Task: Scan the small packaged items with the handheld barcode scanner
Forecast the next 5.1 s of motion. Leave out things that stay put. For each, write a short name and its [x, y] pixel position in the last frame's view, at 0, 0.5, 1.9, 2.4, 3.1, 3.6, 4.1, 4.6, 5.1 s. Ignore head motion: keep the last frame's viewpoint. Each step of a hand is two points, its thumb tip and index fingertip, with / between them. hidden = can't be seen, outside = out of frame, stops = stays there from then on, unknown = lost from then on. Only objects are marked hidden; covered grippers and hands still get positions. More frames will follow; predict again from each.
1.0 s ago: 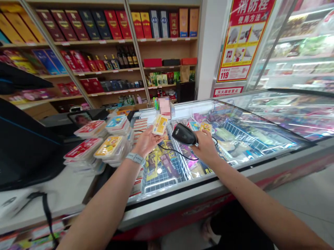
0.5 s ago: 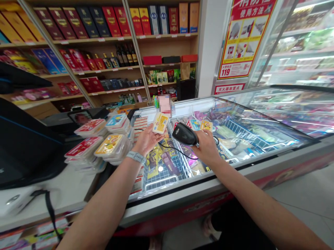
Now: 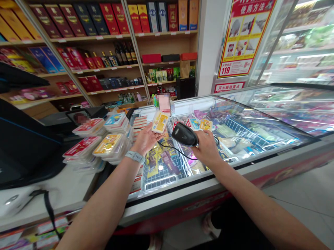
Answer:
black handheld barcode scanner: [185, 135] [186, 134] [189, 133] [195, 129] [196, 128] [193, 130] [189, 133] stops
yellow-label plastic box: [160, 122] [161, 122] [108, 140] stops
yellow-label plastic box: [206, 125] [206, 125] [206, 125] [206, 125] [179, 126] [161, 126] [164, 123] stops
left hand: [153, 123]/[160, 121] [154, 124]/[160, 122] [159, 145]/[157, 135] unknown
right hand: [192, 143]/[190, 137] [193, 143]/[191, 137] [196, 142]/[194, 136] [201, 139]/[200, 131] [200, 138]/[201, 132] [197, 139]/[198, 135] [194, 142]/[194, 135] stops

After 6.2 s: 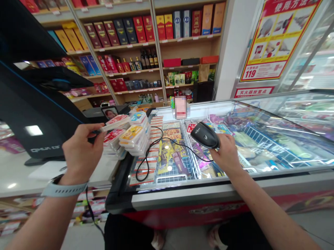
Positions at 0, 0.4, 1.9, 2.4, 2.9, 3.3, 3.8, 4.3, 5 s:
yellow-label plastic box: [116, 123] [110, 134] stops
red-label plastic box: [192, 128] [192, 128] hidden [183, 122] [186, 122] [187, 120] [187, 121] [187, 120] [174, 111]
left hand: [106, 133]/[103, 126] [100, 141]/[101, 137] unknown

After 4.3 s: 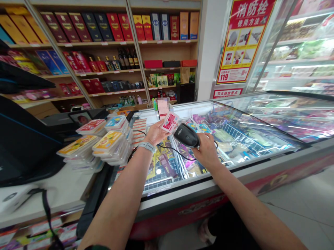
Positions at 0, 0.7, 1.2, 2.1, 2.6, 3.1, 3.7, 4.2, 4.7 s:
red-label plastic box: [170, 122] [155, 113] [115, 119] [113, 122] stops
blue-label plastic box: [192, 126] hidden hidden hidden hidden [169, 131] [164, 133] [164, 123] [164, 123]
left hand: [164, 120]/[170, 120] [160, 118]/[153, 109] [120, 123]/[109, 113] unknown

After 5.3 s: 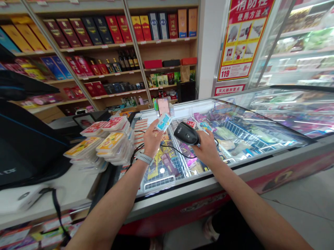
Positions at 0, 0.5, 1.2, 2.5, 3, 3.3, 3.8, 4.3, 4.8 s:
blue-label plastic box: [164, 122] [123, 122] [106, 137] [106, 141] stops
red-label plastic box: [191, 124] [191, 124] hidden hidden hidden [169, 127] [166, 124] stops
left hand: [163, 132]/[158, 121] [118, 130]/[117, 120] [97, 150]/[106, 143] unknown

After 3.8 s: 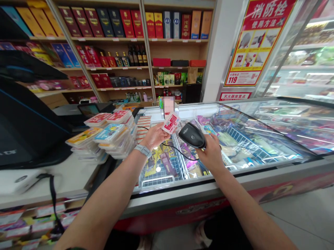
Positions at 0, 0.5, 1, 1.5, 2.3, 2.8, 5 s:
red-label plastic box: [171, 123] [173, 123] [173, 124] [174, 123] [83, 124] hidden [81, 135]
blue-label plastic box: [208, 130] [208, 130] [208, 130] [208, 130] [208, 130] [208, 130] [180, 128]
left hand: [164, 123]/[172, 123] [166, 124]/[173, 124] [167, 124]/[174, 124] [168, 124]/[173, 124] [87, 130]/[82, 123] unknown

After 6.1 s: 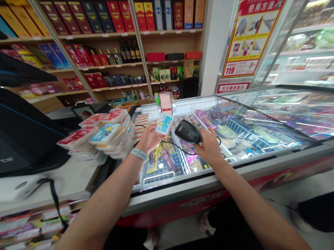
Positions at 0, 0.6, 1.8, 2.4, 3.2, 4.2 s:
black handheld barcode scanner: [188, 132] [188, 132] [188, 132] [182, 117] [157, 121] [156, 137]
blue-label plastic box: [165, 124] [164, 124] [99, 129] [82, 125] stops
left hand: [158, 125]/[166, 120] [157, 125]/[165, 120] [111, 133]/[99, 119] [185, 132]/[189, 125] [153, 135]/[153, 126] [149, 148]/[150, 142]
right hand: [195, 140]/[193, 135] [194, 140]/[193, 135] [194, 141]/[193, 135] [180, 127]/[183, 122] [158, 175]/[150, 167] [144, 131]/[141, 121]

